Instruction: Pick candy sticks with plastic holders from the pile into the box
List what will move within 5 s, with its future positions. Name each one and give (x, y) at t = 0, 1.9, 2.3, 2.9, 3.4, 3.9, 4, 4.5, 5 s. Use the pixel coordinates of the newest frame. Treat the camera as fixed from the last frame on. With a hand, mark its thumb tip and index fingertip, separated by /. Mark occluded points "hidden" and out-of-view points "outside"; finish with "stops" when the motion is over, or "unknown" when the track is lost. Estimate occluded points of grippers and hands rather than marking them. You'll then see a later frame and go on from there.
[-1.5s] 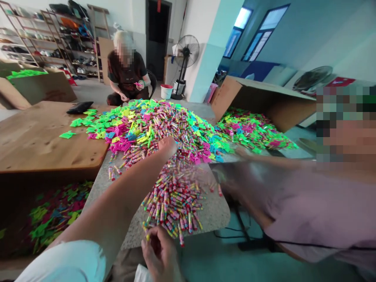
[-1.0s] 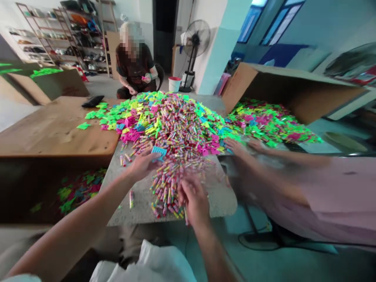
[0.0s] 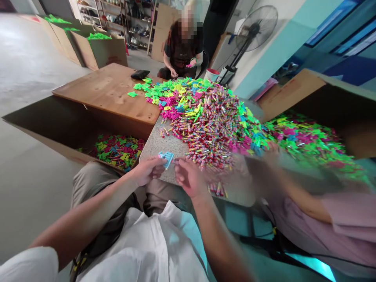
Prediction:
green plastic holder: hidden hidden hidden (190, 129) (167, 140) (165, 143) (166, 144) (166, 149) (163, 151)
candy stick: hidden (211, 127) (205, 129) (193, 134) (179, 140) (175, 146) (175, 146) (174, 150) (170, 153)
left hand: (166, 160)/(158, 164) (163, 126)/(160, 126) (205, 116)/(202, 116) (187, 131)/(185, 130) (167, 142)/(164, 142) (167, 146)/(165, 147) (167, 146)/(165, 147) (167, 149)/(165, 150) (167, 152)/(162, 154)
right hand: (179, 160)/(176, 161) (212, 130)/(212, 129) unknown

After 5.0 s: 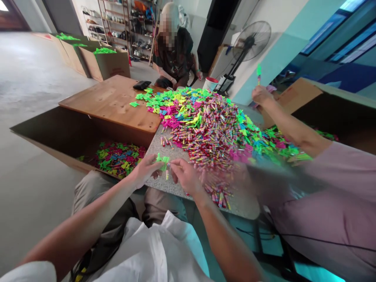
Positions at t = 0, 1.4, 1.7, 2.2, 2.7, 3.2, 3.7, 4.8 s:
yellow plastic holder: hidden hidden (181, 138) (159, 159) (158, 160) (161, 158) (162, 159) (145, 153)
candy stick: hidden (206, 172) (207, 162) (189, 162) (168, 163) (171, 161) (172, 163) (155, 156)
left hand: (167, 163)/(163, 165) (194, 118)/(191, 120) (184, 138)/(182, 139) (163, 164)/(159, 165) (160, 163)/(155, 167) (164, 160)/(159, 164) (168, 162)/(163, 168) (149, 155)/(147, 158)
right hand: (172, 165)/(169, 166) (202, 167)/(200, 166) (206, 160)/(204, 162) (174, 160)/(172, 158) (172, 164)/(169, 162) (173, 162)/(172, 162) (174, 166)/(173, 164) (171, 156)/(170, 153)

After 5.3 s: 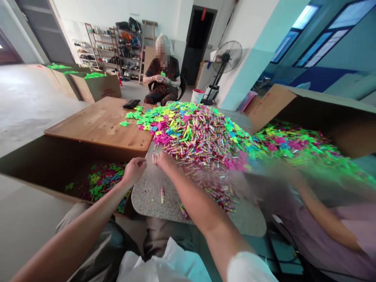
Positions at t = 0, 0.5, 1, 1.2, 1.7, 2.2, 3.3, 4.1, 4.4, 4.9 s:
pink plastic holder: hidden hidden (163, 148) (162, 166) (159, 180) (142, 175) stops
candy stick: hidden hidden hidden (187, 185) (173, 182) (152, 177) (155, 175) stops
right hand: (155, 157)/(157, 158) (179, 183)/(179, 185) (193, 184)/(191, 188) (192, 182)/(188, 186) (179, 184)/(178, 183) (153, 176)/(156, 176) (157, 173)/(160, 174) stops

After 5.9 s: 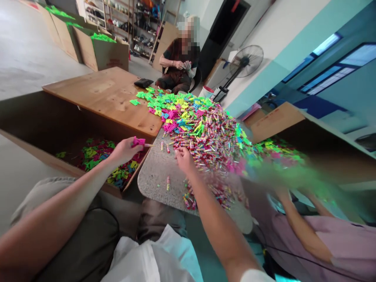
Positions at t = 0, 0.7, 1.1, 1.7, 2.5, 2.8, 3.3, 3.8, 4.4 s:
pink plastic holder: hidden (166, 127) (163, 126) (136, 147) (151, 141) (149, 142) (152, 143) (152, 144) (156, 145)
left hand: (144, 146)/(142, 147) (141, 148)/(142, 147) (146, 142)/(146, 141) (138, 143)/(139, 144) (154, 140)/(155, 142) (151, 140)/(152, 142) (151, 141)/(153, 143) (153, 140)/(153, 144) (156, 145)/(159, 144)
right hand: (176, 150)/(174, 151) (167, 122)/(167, 127) (159, 124)/(162, 129) (159, 143)/(164, 146) (165, 143)/(164, 141) (163, 145)/(161, 142) (163, 145)/(163, 142) (165, 146)/(163, 143) (166, 146)/(161, 144)

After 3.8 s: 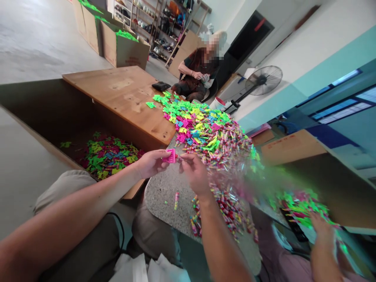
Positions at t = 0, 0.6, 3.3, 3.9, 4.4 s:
pink plastic holder: (170, 157) (172, 158) (163, 147) (163, 148) (164, 151)
candy stick: (179, 158) (180, 158) (173, 149) (176, 151) (173, 154)
left hand: (171, 153)/(171, 157) (173, 158)/(175, 156) (169, 150)/(169, 146) (169, 150)/(168, 147) (170, 154)/(170, 150)
right hand: (183, 162)/(181, 158) (183, 161)/(178, 157) (174, 151)/(174, 151) (179, 150)/(178, 153) (176, 151)/(176, 155)

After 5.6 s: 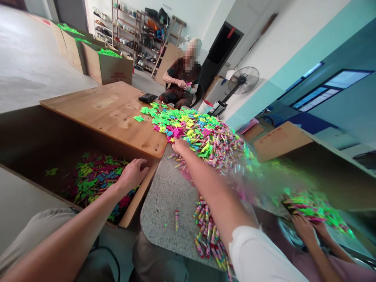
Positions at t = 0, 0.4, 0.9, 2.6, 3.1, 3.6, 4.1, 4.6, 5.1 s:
yellow plastic holder: (172, 143) (177, 158) (165, 180) (154, 163) (155, 164) (157, 165) (158, 168) stops
candy stick: hidden hidden hidden (172, 171) (165, 168) (165, 169) (167, 172) (168, 173) (168, 175)
left hand: (147, 167)/(147, 162) (160, 168)/(160, 165) (165, 181)/(165, 178) (157, 169)/(157, 164) (159, 170)/(159, 165) (158, 169)/(157, 168) (160, 174)/(160, 171) (162, 175)/(162, 173) (162, 176)/(164, 173)
right hand: (173, 145)/(172, 142) (181, 161)/(177, 156) (172, 179)/(165, 172) (171, 166)/(170, 166) (168, 167)/(168, 167) (168, 168)/(167, 167) (168, 171)/(168, 172) stops

